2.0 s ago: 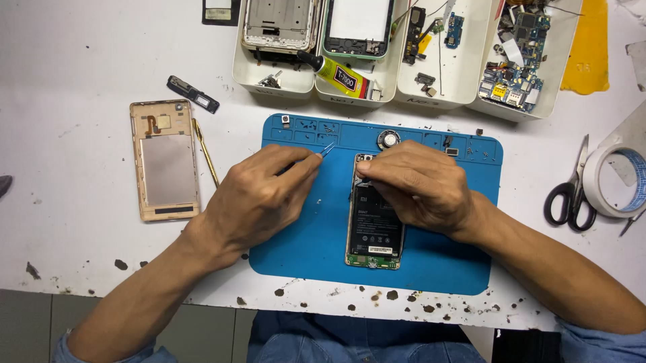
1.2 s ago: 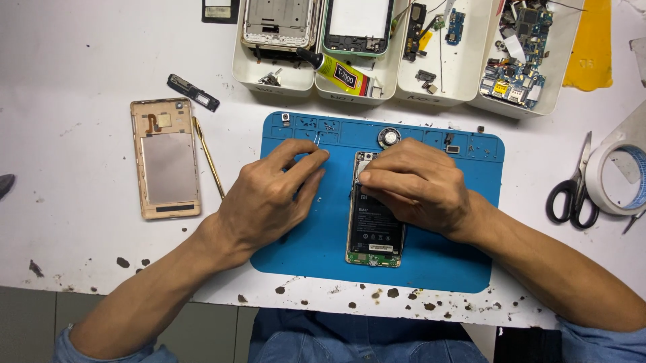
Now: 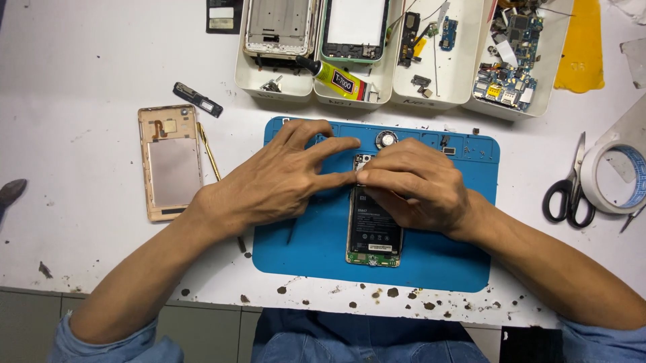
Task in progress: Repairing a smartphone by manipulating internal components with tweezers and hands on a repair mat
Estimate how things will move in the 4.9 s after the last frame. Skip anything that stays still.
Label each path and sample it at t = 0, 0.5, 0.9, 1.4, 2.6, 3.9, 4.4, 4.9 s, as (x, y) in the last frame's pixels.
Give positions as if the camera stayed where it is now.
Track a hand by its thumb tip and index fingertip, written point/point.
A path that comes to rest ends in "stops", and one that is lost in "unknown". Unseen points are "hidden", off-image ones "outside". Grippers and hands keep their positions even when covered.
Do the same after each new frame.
left hand: (310, 174)/(363, 171) (319, 179)/(362, 171) (322, 178)/(361, 171) (320, 171)/(335, 168) (323, 182)/(368, 167) (332, 189)/(358, 169) (355, 218)/(357, 158) (356, 216)/(356, 171)
right hand: (365, 182)/(361, 176) (365, 181)/(364, 173) (361, 185)/(363, 178) (363, 180)/(363, 175) (365, 178)/(366, 173) (410, 160)/(397, 148) (379, 244)/(383, 150) (379, 242)/(382, 154)

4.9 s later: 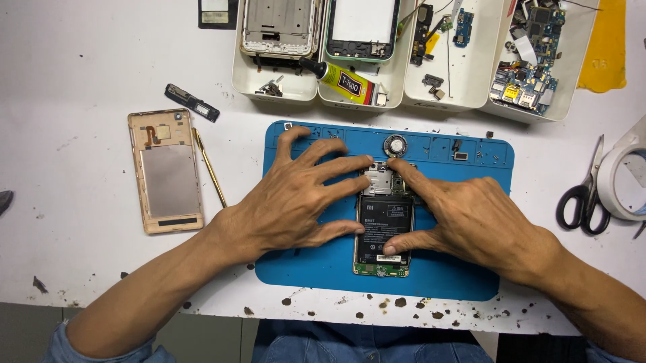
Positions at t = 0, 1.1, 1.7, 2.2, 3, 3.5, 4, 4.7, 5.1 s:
right hand: (388, 254)/(391, 161) (370, 217)/(367, 207) (371, 211)/(370, 203) (371, 212)/(370, 204) (409, 183)/(409, 170) (407, 181)/(407, 168) stops

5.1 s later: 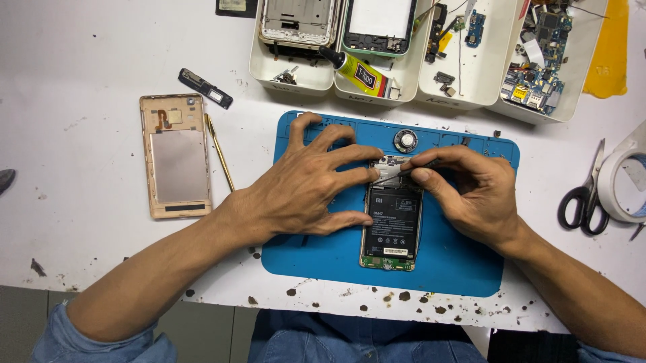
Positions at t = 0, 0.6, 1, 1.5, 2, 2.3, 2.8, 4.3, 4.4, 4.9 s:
thin dark precision screwdriver: (414, 169) (412, 177) (411, 177) (412, 178) (417, 179) (422, 180) (420, 181) (413, 174) stops
right hand: (415, 171)/(415, 161) (414, 180)/(416, 169) (413, 181)/(414, 170) (414, 182)/(414, 172) (421, 178)/(426, 171) (430, 176)/(436, 173) (425, 185)/(430, 176) (417, 179)/(419, 168) stops

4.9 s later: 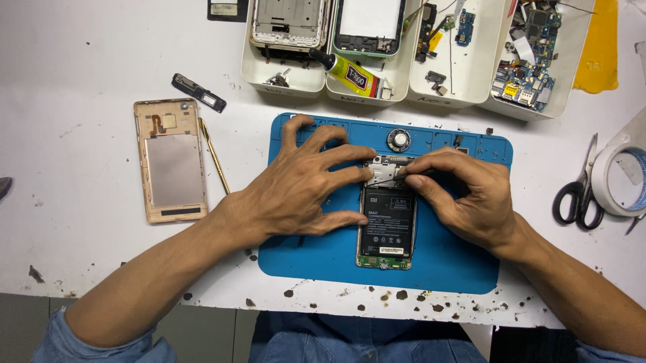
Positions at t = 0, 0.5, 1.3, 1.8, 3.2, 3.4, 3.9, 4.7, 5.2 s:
left hand: (366, 223)/(368, 175) (368, 224)/(369, 175) (364, 188)/(371, 177) (369, 188)/(369, 177) (359, 193)/(372, 175) (359, 193)/(372, 175) (359, 193)/(372, 176) (366, 188)/(372, 177) (363, 193)/(372, 177)

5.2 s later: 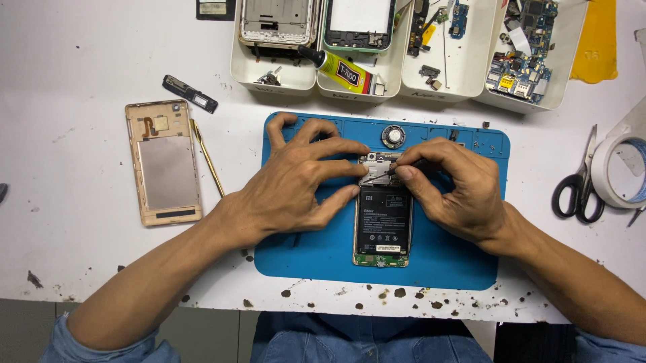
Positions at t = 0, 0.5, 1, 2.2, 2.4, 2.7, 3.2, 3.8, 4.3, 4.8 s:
thin dark precision screwdriver: (397, 169) (400, 165) (404, 164) (393, 179) (395, 177) (395, 175) (392, 174) (392, 176) (395, 170) (415, 156)
left hand: (358, 190)/(367, 174) (365, 217)/(363, 175) (360, 216)/(363, 164) (369, 224)/(368, 159) (368, 226)/(369, 159) (369, 227)/(368, 161) (369, 227)/(365, 172) (368, 227)/(365, 170) (360, 216)/(369, 167) (323, 178)/(346, 173)
right hand: (400, 168)/(403, 163) (404, 164)/(407, 159) (417, 156)/(419, 148) (394, 182)/(399, 175) (398, 179)/(401, 172) (397, 174)/(402, 169) (395, 174)/(400, 168) (394, 175)/(399, 171) (398, 168)/(403, 163) (424, 149)/(424, 145)

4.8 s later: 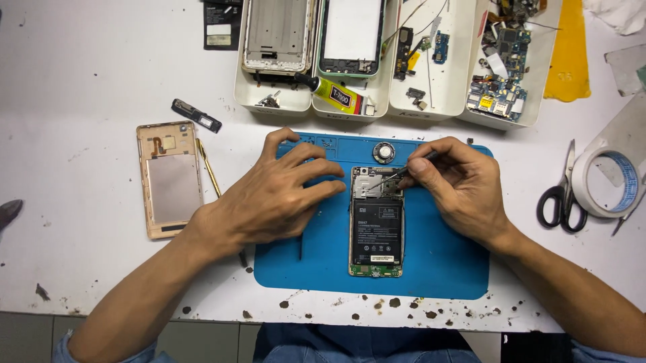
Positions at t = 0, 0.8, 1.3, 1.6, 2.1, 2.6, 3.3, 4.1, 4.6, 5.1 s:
thin dark precision screwdriver: (404, 170) (466, 186) (460, 178) (410, 166) (478, 186) (490, 166) (477, 168) (476, 171) (460, 164) (551, 134)
left hand: (319, 192)/(339, 187) (318, 177)/(336, 171) (341, 187)/(349, 168) (380, 203)/(382, 162) (360, 207)/(371, 162) (326, 188)/(330, 160) (324, 185)/(328, 159) (323, 181)/(327, 156) (323, 181)/(327, 156) (320, 176)/(324, 156)
right hand: (412, 164)/(412, 160) (462, 198)/(465, 189) (459, 196)/(453, 167) (420, 180)/(408, 162) (475, 195)/(467, 182) (472, 170)/(470, 159) (469, 180)/(463, 154) (467, 178)/(462, 167) (465, 186)/(456, 173) (537, 139)/(537, 126)

